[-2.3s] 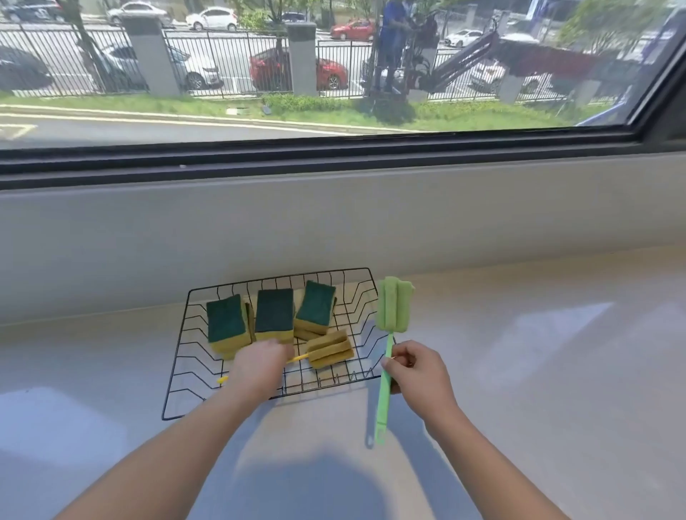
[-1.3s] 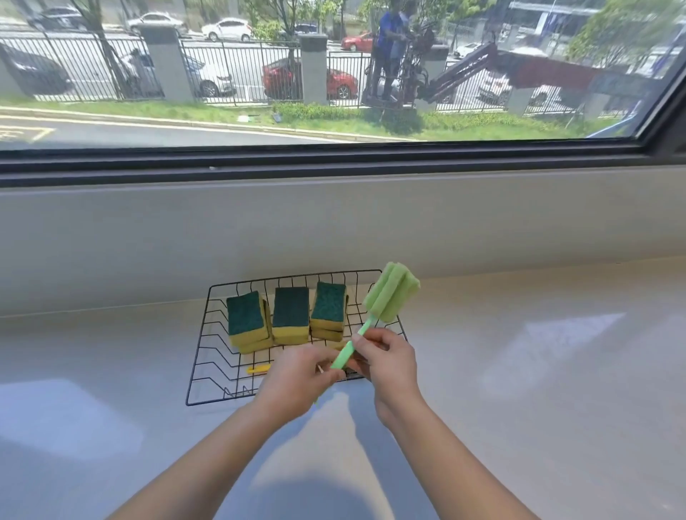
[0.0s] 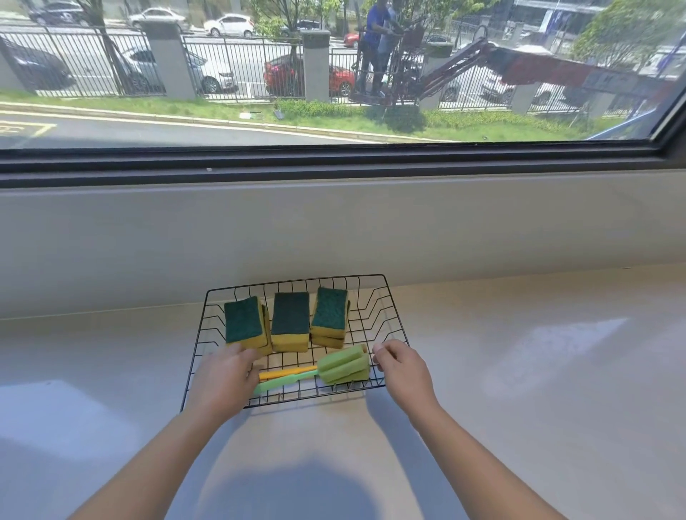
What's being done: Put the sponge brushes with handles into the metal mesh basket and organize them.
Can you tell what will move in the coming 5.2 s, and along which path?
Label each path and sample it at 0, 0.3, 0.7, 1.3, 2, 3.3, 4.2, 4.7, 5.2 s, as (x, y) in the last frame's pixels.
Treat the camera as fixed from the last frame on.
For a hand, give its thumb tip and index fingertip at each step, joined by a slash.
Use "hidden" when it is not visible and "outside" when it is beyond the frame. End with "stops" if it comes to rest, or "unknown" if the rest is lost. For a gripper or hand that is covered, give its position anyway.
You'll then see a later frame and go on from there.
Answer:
yellow sponge brush with blue handle: hidden hidden outside outside outside (180, 407) (310, 345) stops
blue sponge brush with light blue handle: hidden hidden outside outside outside (262, 427) (390, 361) (378, 356) (323, 352)
left hand: (256, 364)/(259, 358) (243, 369)/(240, 357) (202, 406)/(202, 383) outside outside (138, 454)/(154, 433) (279, 358)/(290, 353) (293, 358)/(297, 349) (281, 373)/(284, 373)
right hand: (380, 344)/(374, 360) (370, 351)/(367, 354) (332, 368)/(334, 357) outside/(125, 491) outside (271, 432)/(277, 449) (386, 368)/(389, 381) (376, 360)/(373, 369) (341, 380)/(336, 379)

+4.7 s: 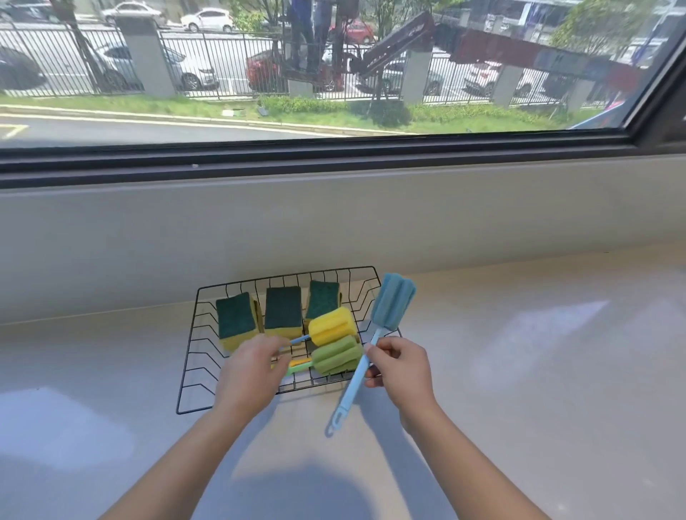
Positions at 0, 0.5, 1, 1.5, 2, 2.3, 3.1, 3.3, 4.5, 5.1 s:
blue sponge brush with light blue handle: (371, 344) (318, 342) (304, 350) (298, 368) stops
left hand: (287, 351)/(291, 341) (276, 365)/(279, 365) (266, 363)/(267, 346) (259, 367)/(262, 349) (261, 371)/(264, 353) (239, 355)/(241, 337) (240, 320)/(219, 307) (243, 321)/(224, 309) (242, 318)/(221, 298) (259, 325)/(227, 293)
right hand: (369, 348)/(366, 357) (336, 368)/(330, 368) (360, 353)/(355, 330) (367, 360)/(356, 336) (369, 360)/(357, 340) (369, 319)/(365, 306) (320, 288)/(342, 297) (320, 288)/(338, 295) (316, 295)/(319, 291) (314, 286)/(330, 277)

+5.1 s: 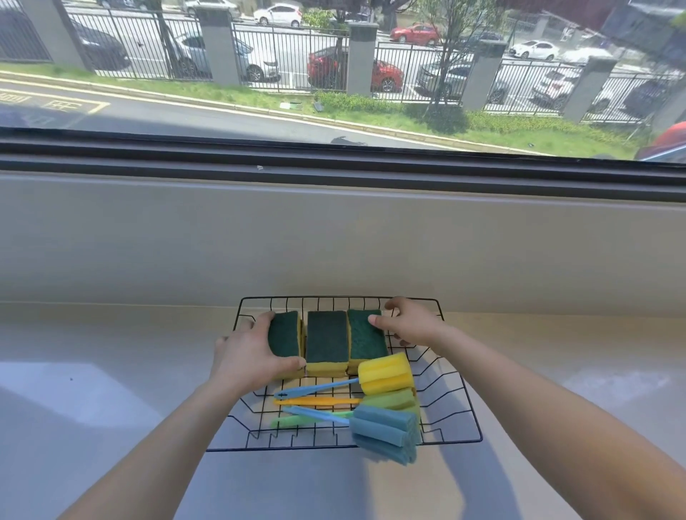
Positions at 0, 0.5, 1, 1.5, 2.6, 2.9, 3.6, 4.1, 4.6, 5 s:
stack of green-topped yellow scouring sponges: (285, 339) (289, 333) (285, 339) (287, 338) (286, 323) (287, 333) (279, 335) stops
left hand: (303, 355)/(272, 310) (320, 364)/(290, 306) (300, 364)/(273, 306) (273, 364)/(273, 317) (317, 355)/(295, 307) (315, 359)/(283, 304) (290, 357)/(257, 317) (279, 360)/(257, 320) (278, 360)/(255, 321) (278, 365)/(263, 320)
right hand: (368, 316)/(385, 306) (359, 327)/(378, 326) (359, 321)/(379, 321) (358, 327)/(375, 313) (354, 328)/(374, 307) (358, 318)/(381, 304) (351, 322)/(368, 320) (349, 322)/(369, 311) (349, 321)/(367, 316) (354, 325)/(372, 314)

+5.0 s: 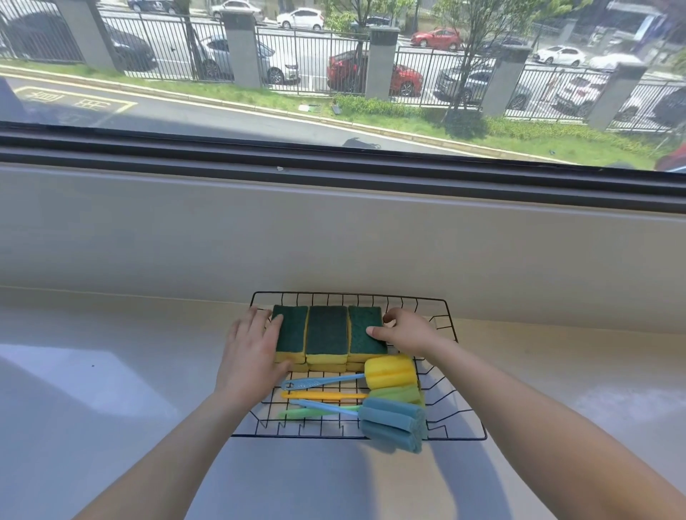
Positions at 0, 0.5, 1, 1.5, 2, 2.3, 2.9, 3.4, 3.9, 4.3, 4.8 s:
green sponge brush with green handle: (347, 409) (347, 409) (347, 409) (347, 409) (347, 409) (347, 409) (347, 409) (347, 409) (359, 420) (358, 417) (357, 413)
blue sponge brush with light blue handle: (354, 413) (354, 413) (354, 413) (352, 414) (350, 383) stops
left hand: (289, 363)/(276, 317) (294, 354)/(294, 317) (302, 361)/(303, 343) (339, 413)/(346, 397) (341, 384)/(335, 392) (343, 388)/(345, 379) (341, 379)/(351, 365) (268, 363)/(262, 336) (271, 368)/(263, 341) (273, 372)/(264, 342) (275, 373)/(264, 346)
right hand: (365, 327)/(384, 317) (362, 329)/(380, 312) (400, 329)/(405, 320) (428, 372)/(427, 381) (436, 376)/(433, 379) (431, 376)/(427, 378) (433, 366)/(424, 373) (429, 335)/(420, 346) (415, 347)/(394, 365) (413, 349)/(395, 362) (411, 354)/(394, 365)

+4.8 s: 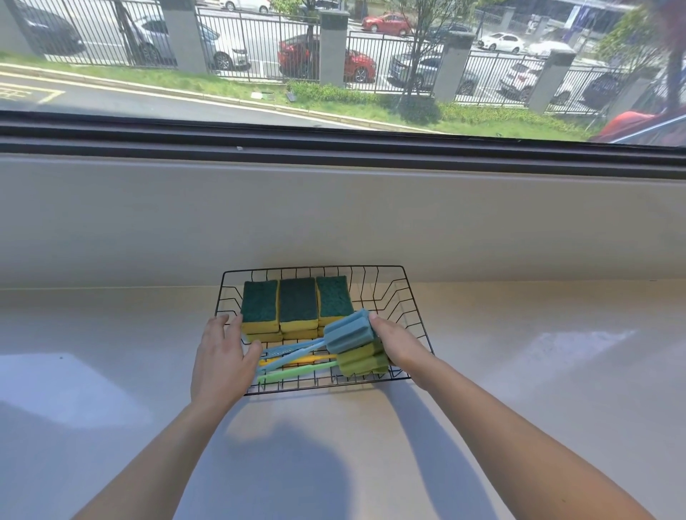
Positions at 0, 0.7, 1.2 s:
left hand: (251, 341)/(238, 318) (249, 341)/(242, 313) (323, 361)/(324, 328)
right hand: (373, 310)/(359, 323) (389, 323)/(386, 323) (391, 348)/(374, 353)

